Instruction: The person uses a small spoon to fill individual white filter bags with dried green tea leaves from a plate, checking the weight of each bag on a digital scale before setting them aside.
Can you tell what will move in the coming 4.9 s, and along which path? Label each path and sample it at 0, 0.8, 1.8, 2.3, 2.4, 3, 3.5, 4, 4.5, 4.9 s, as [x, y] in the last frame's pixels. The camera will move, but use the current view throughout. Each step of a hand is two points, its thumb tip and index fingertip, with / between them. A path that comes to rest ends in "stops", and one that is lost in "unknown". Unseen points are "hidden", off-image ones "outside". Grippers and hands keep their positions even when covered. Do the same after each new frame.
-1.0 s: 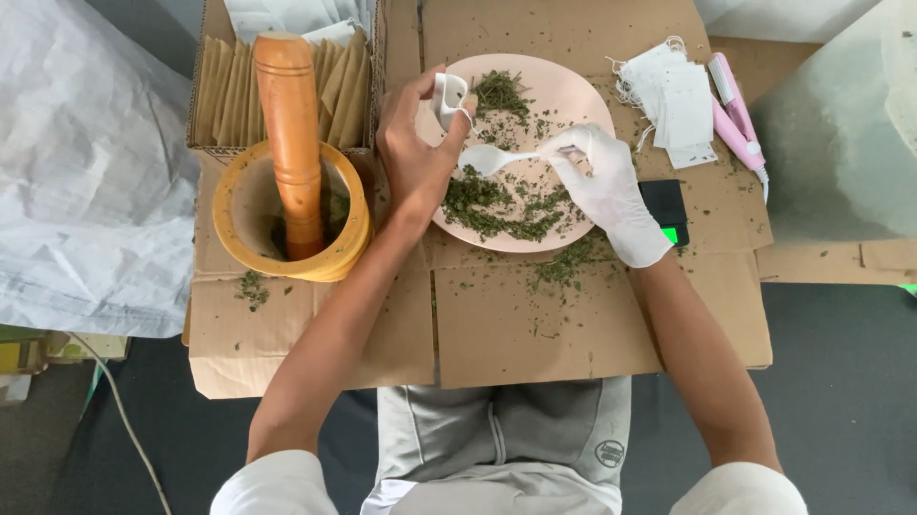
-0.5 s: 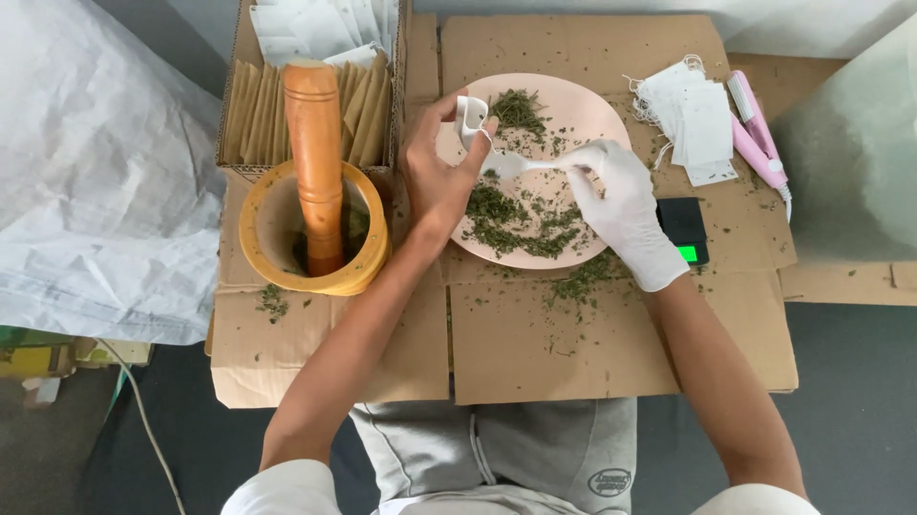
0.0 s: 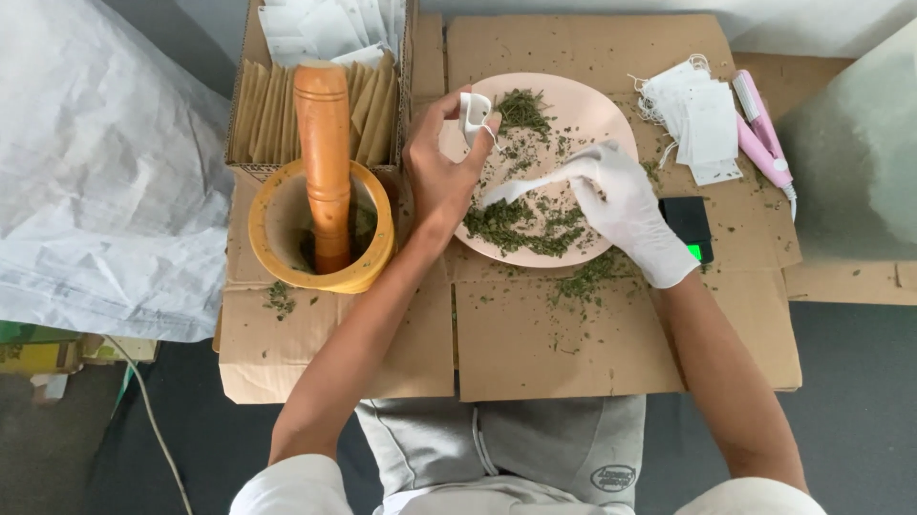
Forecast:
white plastic spoon: [533, 183] [561, 204] [583, 147] [575, 148] [571, 152] [564, 147] [513, 206] [534, 175] [525, 152] [519, 181]
white drawstring filter bag: [474, 116] [472, 120] [494, 144] [504, 158] [504, 160] [476, 135] [463, 126] stops
left hand: [487, 128]/[467, 97] [485, 127]/[464, 96] [508, 157]/[496, 118] [517, 173]/[508, 132] [519, 173]/[509, 133] [492, 146]/[472, 110] [479, 136]/[454, 100] stops
right hand: [574, 176]/[558, 177] [606, 189]/[579, 196] [620, 151]/[611, 153] [613, 160]/[600, 159] [609, 161]/[592, 160] [596, 157]/[584, 156] [539, 203]/[530, 203] [572, 170]/[552, 168] [552, 144]/[533, 147] [545, 160]/[529, 171]

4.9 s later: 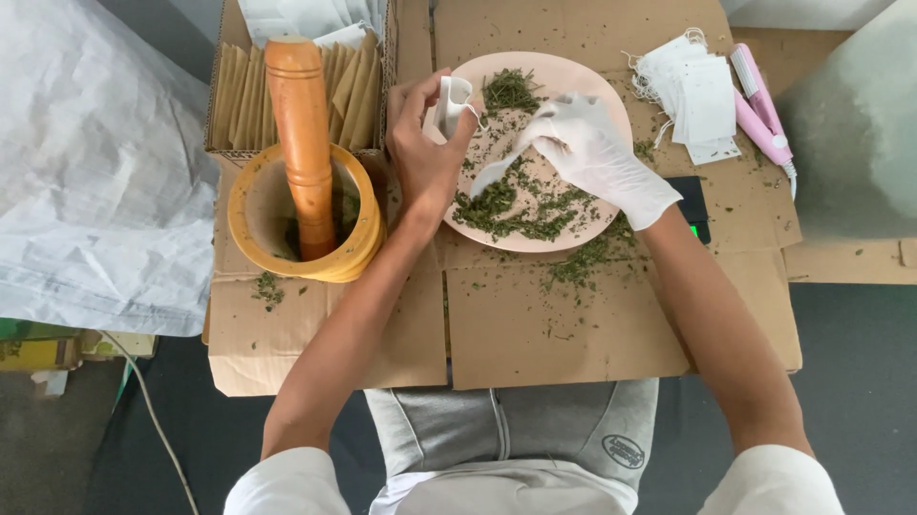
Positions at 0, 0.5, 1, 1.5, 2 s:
white plastic spoon: [510, 159] [544, 171] [549, 202] [580, 130] [561, 100]
white drawstring filter bag: [453, 106] [455, 105] [462, 107] [485, 123] [492, 137]
left hand: [464, 110]/[444, 76] [466, 112]/[449, 81] [470, 115]/[453, 83] [501, 130]/[483, 93] [506, 148]/[497, 102]
right hand: [536, 136]/[520, 148] [581, 156]/[560, 157] [583, 193]/[560, 192] [628, 121]/[600, 122] [622, 89]/[594, 91]

